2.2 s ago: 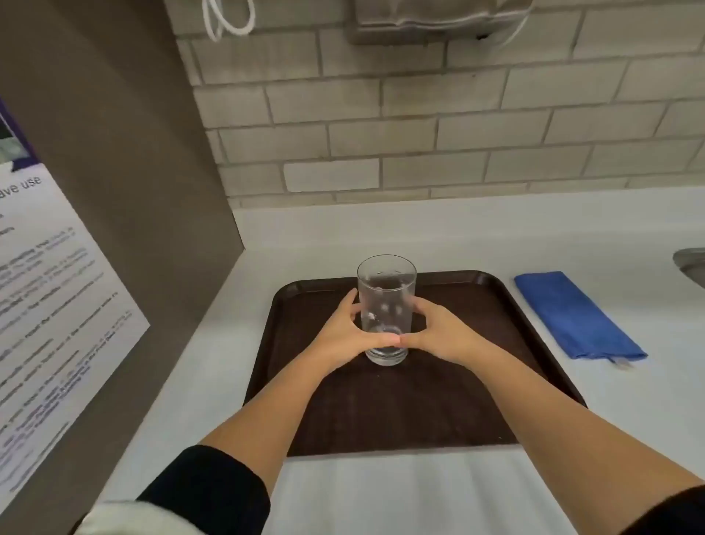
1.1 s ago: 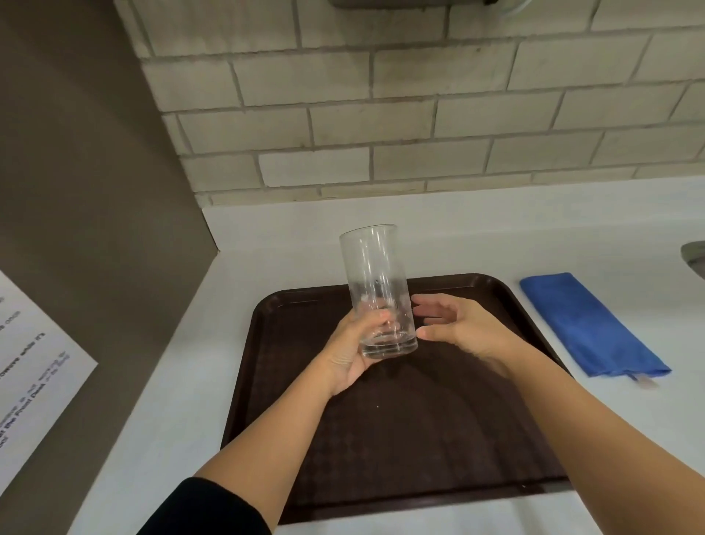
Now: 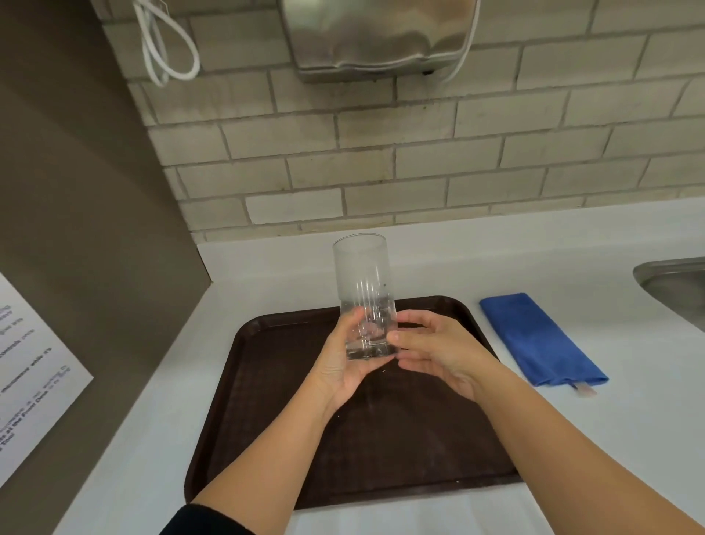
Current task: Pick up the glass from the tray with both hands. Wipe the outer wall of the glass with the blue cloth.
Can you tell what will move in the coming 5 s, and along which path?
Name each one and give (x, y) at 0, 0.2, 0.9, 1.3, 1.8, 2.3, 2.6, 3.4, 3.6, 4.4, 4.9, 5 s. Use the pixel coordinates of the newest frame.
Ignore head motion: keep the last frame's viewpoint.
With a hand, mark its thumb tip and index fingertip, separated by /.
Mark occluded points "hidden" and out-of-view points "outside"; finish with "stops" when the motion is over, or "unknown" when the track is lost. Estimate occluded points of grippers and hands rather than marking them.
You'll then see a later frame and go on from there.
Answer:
clear drinking glass: (367, 296) (368, 296) (371, 294) (359, 297) (347, 302) (352, 284) (342, 277) (354, 272) (360, 271) (374, 256) (334, 264) (334, 262)
blue cloth: (539, 341) (539, 341) (539, 341) (524, 336) (499, 299) (330, 319) (319, 304) (384, 270) (387, 294) (392, 291) (352, 252) (350, 238)
left hand: (377, 310)/(389, 311) (359, 305)/(377, 309) (381, 300)/(388, 307) (361, 303)/(383, 309) (339, 304)/(371, 315) (316, 337)/(306, 302) (334, 297)/(375, 295) (350, 279)/(378, 292) (354, 279)/(383, 290) (382, 257)/(351, 271) (353, 271)/(351, 278) (345, 274)/(360, 278)
right hand: (382, 337)/(385, 318) (376, 331)/(389, 312) (489, 305)/(485, 292) (510, 350)/(515, 327) (504, 282)/(494, 262) (336, 348)/(316, 318) (334, 310)/(313, 274) (389, 252)/(374, 238) (389, 276)/(378, 257) (404, 271)/(401, 252) (350, 252)/(342, 220) (349, 230)/(343, 200)

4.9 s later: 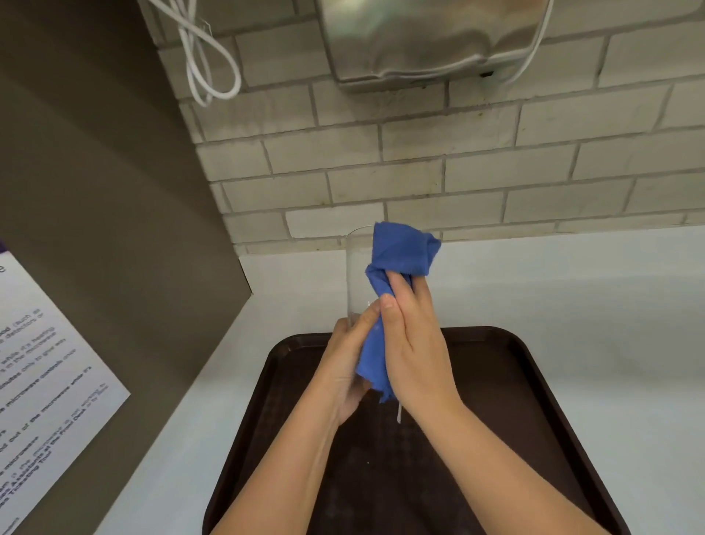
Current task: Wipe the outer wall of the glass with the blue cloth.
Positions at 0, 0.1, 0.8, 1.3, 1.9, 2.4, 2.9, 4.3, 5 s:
clear drinking glass: (369, 296) (368, 294) (394, 310) (397, 296) (367, 297) (376, 307) (374, 285) (358, 301) (367, 308)
blue cloth: (386, 296) (385, 278) (422, 339) (419, 334) (397, 308) (396, 266) (405, 361) (396, 353) (401, 350)
left hand: (389, 309)/(388, 308) (379, 311)/(398, 312) (394, 313)/(414, 326) (391, 295)/(368, 299) (401, 326)/(344, 288) (402, 327)/(359, 300) (401, 307)/(359, 284) (372, 315)/(383, 318) (373, 312)/(396, 320)
right hand: (385, 289)/(378, 249) (385, 262)/(380, 226) (429, 302)/(414, 292) (436, 301)/(420, 287) (394, 324)/(373, 298) (399, 266)/(390, 230) (406, 340)/(402, 306) (401, 339)/(383, 308) (408, 341)/(393, 309)

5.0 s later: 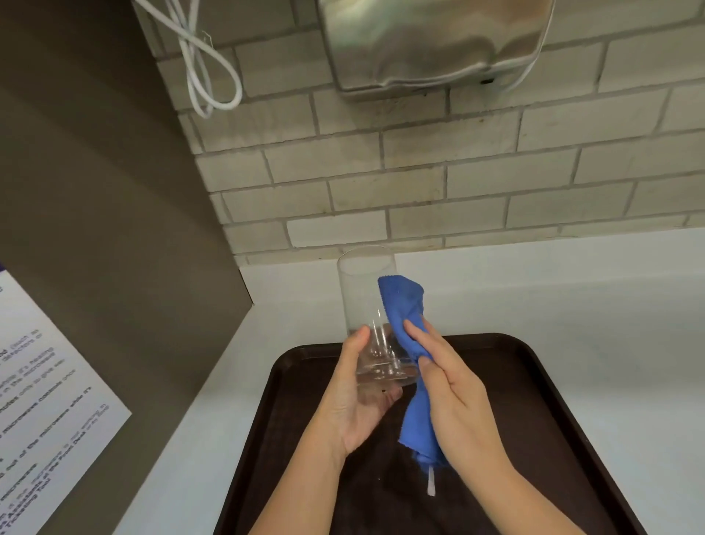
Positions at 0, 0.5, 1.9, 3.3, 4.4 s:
clear drinking glass: (376, 320) (379, 315) (389, 310) (369, 278) (384, 311)
blue cloth: (415, 364) (405, 341) (415, 308) (415, 369) (405, 286)
left hand: (383, 324)/(406, 331) (383, 320)/(391, 320) (385, 300)/(420, 307) (410, 301)/(354, 265) (397, 314)/(409, 309)
right hand: (419, 353)/(405, 321) (408, 359)/(385, 319) (421, 295)/(398, 259) (416, 321)/(391, 319) (411, 248)/(399, 217)

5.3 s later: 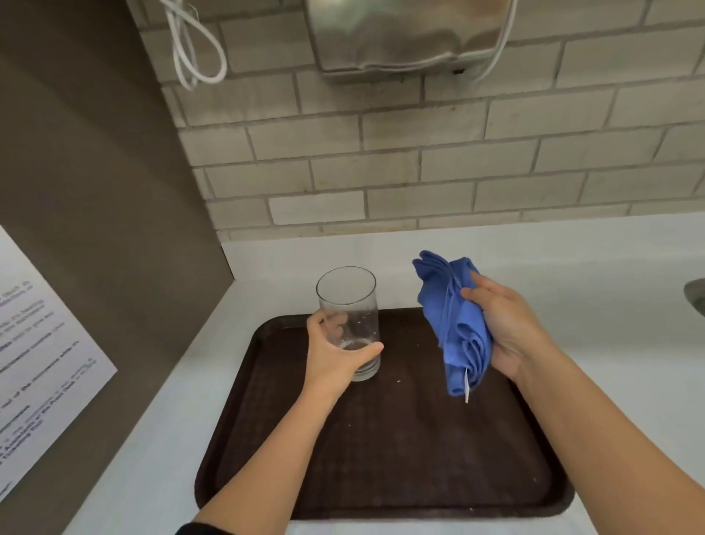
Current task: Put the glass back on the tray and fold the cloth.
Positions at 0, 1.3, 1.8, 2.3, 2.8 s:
blue cloth: (455, 322) (449, 311) (497, 296) (625, 357) (578, 371)
left hand: (383, 348)/(337, 308) (474, 257)/(456, 254) (499, 213)/(494, 235) (592, 288)/(604, 286) (537, 312)/(547, 317)
right hand: (455, 289)/(442, 271) (454, 292)/(434, 271) (531, 244)/(525, 242) (654, 288)/(630, 292) (571, 313)/(570, 322)

